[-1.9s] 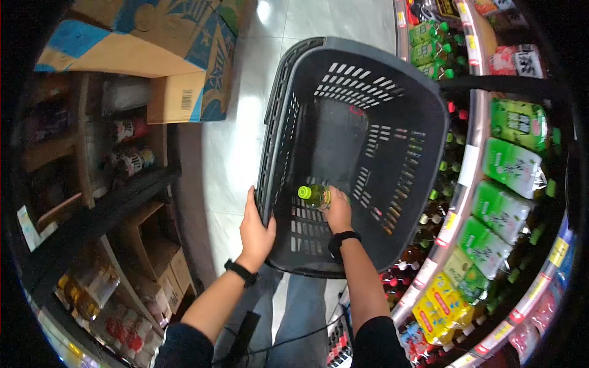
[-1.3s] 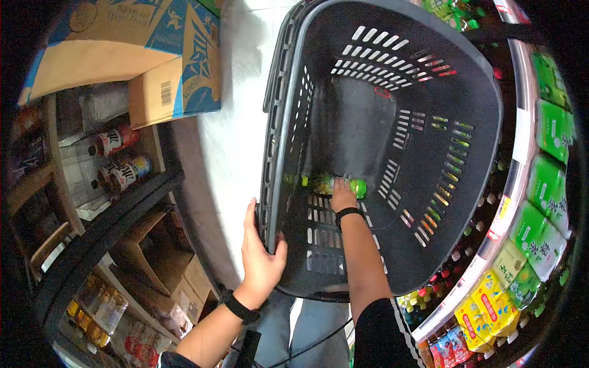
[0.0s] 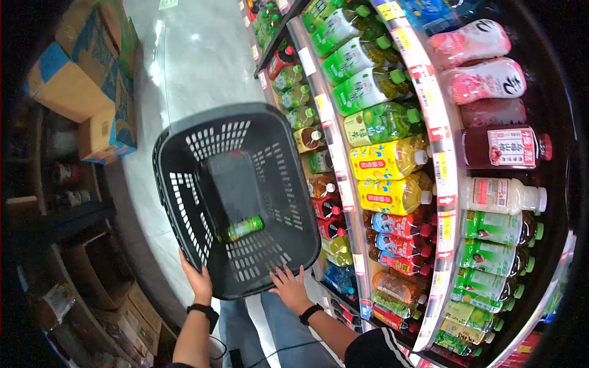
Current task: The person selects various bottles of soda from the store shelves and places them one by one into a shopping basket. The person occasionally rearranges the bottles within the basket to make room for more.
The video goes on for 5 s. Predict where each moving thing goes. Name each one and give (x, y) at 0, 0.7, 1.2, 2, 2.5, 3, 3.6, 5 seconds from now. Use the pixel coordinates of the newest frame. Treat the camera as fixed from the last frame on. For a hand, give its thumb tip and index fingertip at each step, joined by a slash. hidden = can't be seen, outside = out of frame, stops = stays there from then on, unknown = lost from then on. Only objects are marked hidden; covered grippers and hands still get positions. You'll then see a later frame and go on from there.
black plastic shopping basket: (237, 198) (283, 252) (283, 252) (283, 252) (245, 232) (226, 240) (244, 243) (334, 359)
green tea bottle with lime cap: hidden (558, 277) (554, 254) (427, 290) (283, 266) (257, 231) (243, 240) (243, 240)
left hand: (201, 267)/(180, 249) outside/(498, 359) unknown
right hand: (271, 291)/(272, 274) (482, 364)/(492, 350) unknown

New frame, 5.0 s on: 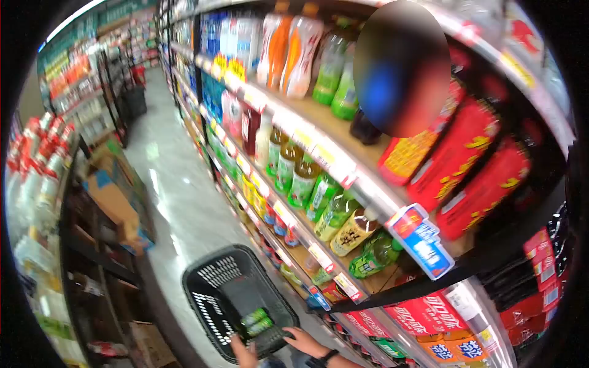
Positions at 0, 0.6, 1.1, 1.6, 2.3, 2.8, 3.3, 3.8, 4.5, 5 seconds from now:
red Fanta bottle with blue cap: hidden (521, 302) (521, 302) (521, 302) (521, 302) (526, 301) (528, 304) (532, 324) (495, 328) (272, 332)
left hand: (252, 346)/(233, 334) (423, 342)/(423, 299) unknown

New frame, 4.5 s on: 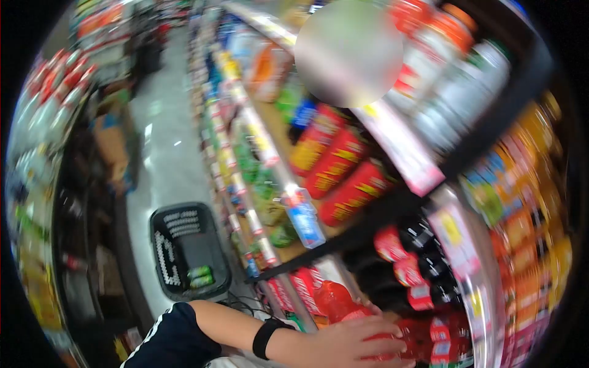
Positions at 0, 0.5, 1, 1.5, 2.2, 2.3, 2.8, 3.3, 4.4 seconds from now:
black plastic shopping basket: (190, 252) (190, 252) (186, 254) (187, 259) (200, 270) (200, 272) (204, 303) (212, 320) outside
red Fanta bottle with blue cap: (357, 317) (215, 273) (207, 285) (210, 293) (217, 334) stops
left hand: (381, 363)/(406, 355) (187, 269)/(180, 254) (164, 282)/(154, 273) (164, 283)/(155, 274) (176, 304)/(166, 294) (176, 304)/(166, 294) (186, 340)/(173, 331) (196, 355)/(181, 345) (457, 328)/(465, 317)
right hand: (351, 295)/(370, 285) (191, 269)/(194, 259) (196, 280)/(193, 276) (198, 292)/(196, 281) (224, 313)/(218, 303) (224, 316)/(218, 306) (235, 346)/(227, 338) (239, 358)/(232, 346) outside/(436, 360)

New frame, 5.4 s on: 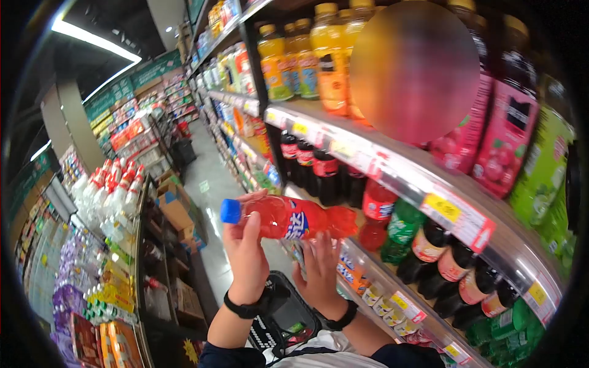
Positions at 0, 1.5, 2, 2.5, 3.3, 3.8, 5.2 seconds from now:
black plastic shopping basket: (281, 317) (269, 318) (260, 315) (266, 314) (282, 322) stops
red Fanta bottle with blue cap: (293, 219) (283, 322) (292, 331) (300, 336) stops
red Fanta bottle with blue cap: (376, 213) (376, 213) (376, 213) (376, 213) (376, 213) (376, 213) (335, 262)
left hand: (255, 212)/(254, 194) (247, 325)/(236, 320) (246, 325)/(235, 319) (247, 327)/(236, 321) (255, 335)/(244, 328) (301, 341)/(296, 329) (344, 285)/(331, 240)
right hand: (296, 266)/(306, 240) (276, 323)/(272, 314) (283, 322)/(278, 321) (289, 334)/(287, 330) (319, 354)/(309, 352) (302, 346)/(299, 337) (331, 268)/(353, 242)

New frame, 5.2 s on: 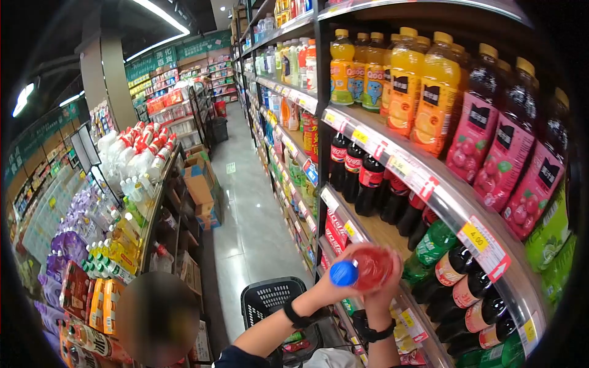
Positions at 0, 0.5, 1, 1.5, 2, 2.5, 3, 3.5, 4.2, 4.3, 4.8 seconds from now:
black plastic shopping basket: (278, 317) (278, 317) (274, 316) (273, 316) (280, 320) (281, 332) (285, 329) stops
red Fanta bottle with blue cap: (365, 269) (284, 351) (280, 339) (283, 341) (290, 343) stops
green Sprite bottle with yellow cap: (430, 250) (430, 250) (430, 250) (430, 250) (430, 250) (430, 250) (430, 250) (430, 250) (422, 255) (421, 254) (356, 285)
left hand: (374, 291)/(371, 247) (266, 343)/(271, 332) (252, 337)/(244, 332) (251, 334)/(243, 328) (252, 336)/(244, 331) (254, 347)/(245, 341) (271, 359)/(269, 354) (306, 361)/(308, 354) (426, 271)/(422, 234) (426, 269)/(421, 234) (378, 296)/(379, 271)
right hand: (360, 274)/(386, 254) (280, 350)/(280, 339) (285, 337)/(283, 332) (288, 340)/(285, 336) (285, 358)/(288, 355) (306, 365)/(301, 361) (278, 367)/(276, 363) outside (395, 301)/(432, 277) (396, 300)/(431, 275) (369, 306)/(393, 282)

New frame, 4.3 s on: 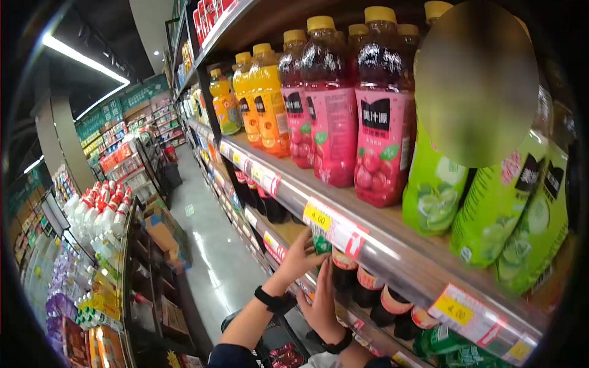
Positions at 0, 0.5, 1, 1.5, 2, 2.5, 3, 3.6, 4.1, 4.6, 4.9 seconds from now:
green Sprite bottle with yellow cap: (321, 243) (262, 282) (261, 364) (266, 367) (282, 367) (282, 361) (249, 358) hidden hidden hidden hidden
dark cola bottle with yellow cap: (344, 268) (344, 268) (344, 268) (344, 268) (344, 268) (344, 268) (344, 268) (344, 268) (344, 261) (315, 258) (278, 300)
left hand: (328, 257)/(316, 225) (284, 289)/(274, 266) outside/(262, 358) (258, 367)/outside outside (273, 363)/(274, 362) outside/(259, 362) (306, 314)/(308, 288) (352, 275)/(340, 240) (335, 279)/(316, 257) (310, 309)/(292, 285)
right hand: (298, 289)/(327, 260) (282, 300)/(293, 274) (269, 365)/(260, 352) (276, 364)/(273, 363) (288, 367)/(287, 366) outside (277, 367)/(273, 360) (322, 322)/(343, 296) (318, 310)/(348, 283) (313, 317)/(336, 286) (299, 333)/(311, 305)

